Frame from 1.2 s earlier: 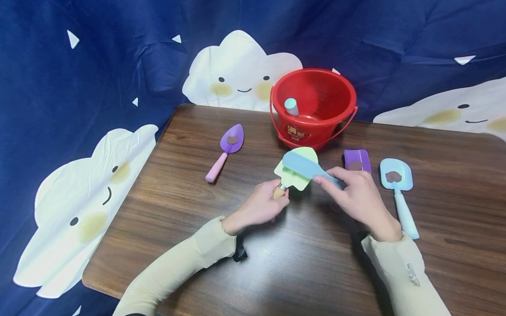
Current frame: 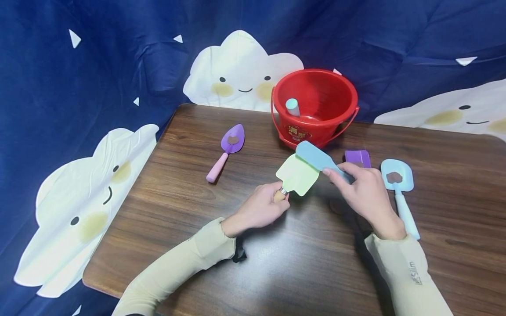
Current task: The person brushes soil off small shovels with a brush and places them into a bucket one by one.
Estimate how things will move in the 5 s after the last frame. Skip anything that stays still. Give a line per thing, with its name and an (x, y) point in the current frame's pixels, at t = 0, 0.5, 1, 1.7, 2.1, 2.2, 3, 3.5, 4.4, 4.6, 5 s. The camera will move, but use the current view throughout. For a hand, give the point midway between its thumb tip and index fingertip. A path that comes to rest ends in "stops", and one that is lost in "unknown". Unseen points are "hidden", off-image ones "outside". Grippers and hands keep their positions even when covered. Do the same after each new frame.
light blue brush: (323, 162) (327, 157) (306, 176) (311, 171) (312, 168) (313, 167) (329, 157) (317, 168) (320, 168) (325, 163) (324, 161)
right hand: (334, 171) (339, 168) (319, 184) (323, 178) (324, 174) (324, 173) (340, 166) (328, 176) (331, 177) (336, 172) (336, 169)

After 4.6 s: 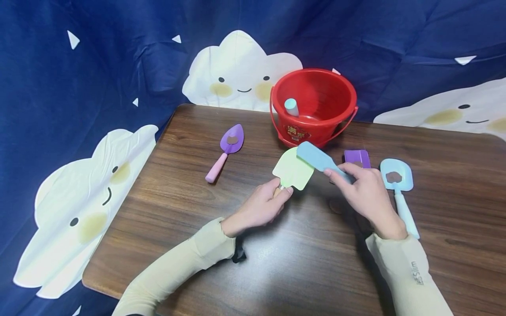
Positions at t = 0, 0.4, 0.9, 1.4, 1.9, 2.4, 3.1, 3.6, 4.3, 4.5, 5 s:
light blue brush: (324, 163) (323, 160) (302, 175) (304, 175) (310, 169) (320, 163) (328, 159) (313, 178) (319, 168) (323, 164) (323, 160)
right hand: (335, 171) (335, 169) (315, 183) (316, 182) (322, 176) (331, 170) (340, 169) (327, 185) (332, 176) (334, 172) (335, 171)

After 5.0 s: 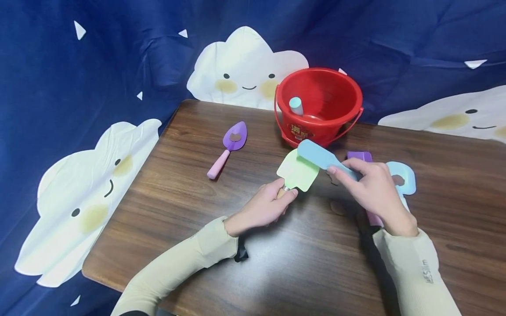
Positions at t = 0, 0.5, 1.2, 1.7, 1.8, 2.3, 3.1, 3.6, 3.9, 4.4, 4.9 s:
light blue brush: (327, 160) (331, 155) (322, 167) (317, 170) (318, 167) (331, 154) (318, 177) (327, 165) (333, 155) (303, 175) (315, 164)
right hand: (338, 171) (342, 168) (335, 176) (328, 178) (330, 175) (341, 162) (330, 185) (338, 175) (344, 167) (316, 184) (327, 171)

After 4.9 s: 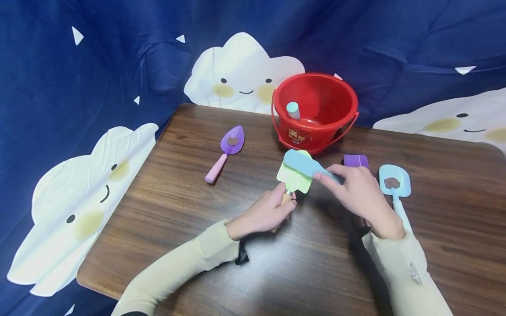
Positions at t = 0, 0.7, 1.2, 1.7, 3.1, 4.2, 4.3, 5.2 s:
light blue brush: (312, 168) (322, 163) (308, 182) (316, 172) (337, 161) (339, 165) stops
light green shovel with wooden handle: (292, 181) (293, 181) (291, 177) (290, 179) (291, 180) (314, 120) (313, 120) (301, 115)
left hand: (299, 202) (298, 200) (299, 198) (297, 201) (295, 201) (306, 133) (305, 132) (256, 129)
right hand: (324, 174) (334, 173) (321, 192) (327, 179) (348, 174) stops

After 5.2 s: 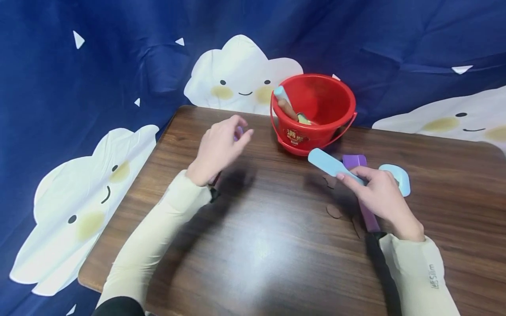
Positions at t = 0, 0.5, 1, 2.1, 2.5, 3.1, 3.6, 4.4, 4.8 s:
light blue brush: (335, 168) (334, 170) (335, 171) (309, 181) (297, 182) (300, 177) (307, 169) (303, 176) (312, 167)
pointed purple shovel with pink handle: (238, 133) (226, 153) (223, 154) (263, 177) (272, 183) (281, 185) (282, 188) (280, 186) (283, 193)
left hand: (255, 129) (225, 168) (227, 169) (264, 200) (278, 207) (286, 207) (288, 212) (285, 210) (287, 215)
right hand: (347, 177) (346, 179) (345, 181) (320, 189) (308, 191) (310, 186) (320, 178) (319, 185) (325, 177)

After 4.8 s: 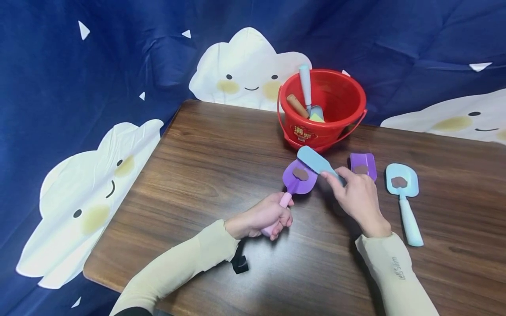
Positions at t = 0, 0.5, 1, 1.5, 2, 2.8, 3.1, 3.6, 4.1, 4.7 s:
light blue brush: (320, 165) (306, 180) (308, 172) (321, 161) (307, 182) (321, 164) (308, 180) (313, 175) (326, 164) (306, 182)
right hand: (333, 176) (319, 190) (326, 183) (332, 174) (321, 190) (335, 176) (323, 189) (327, 185) (340, 176) (319, 190)

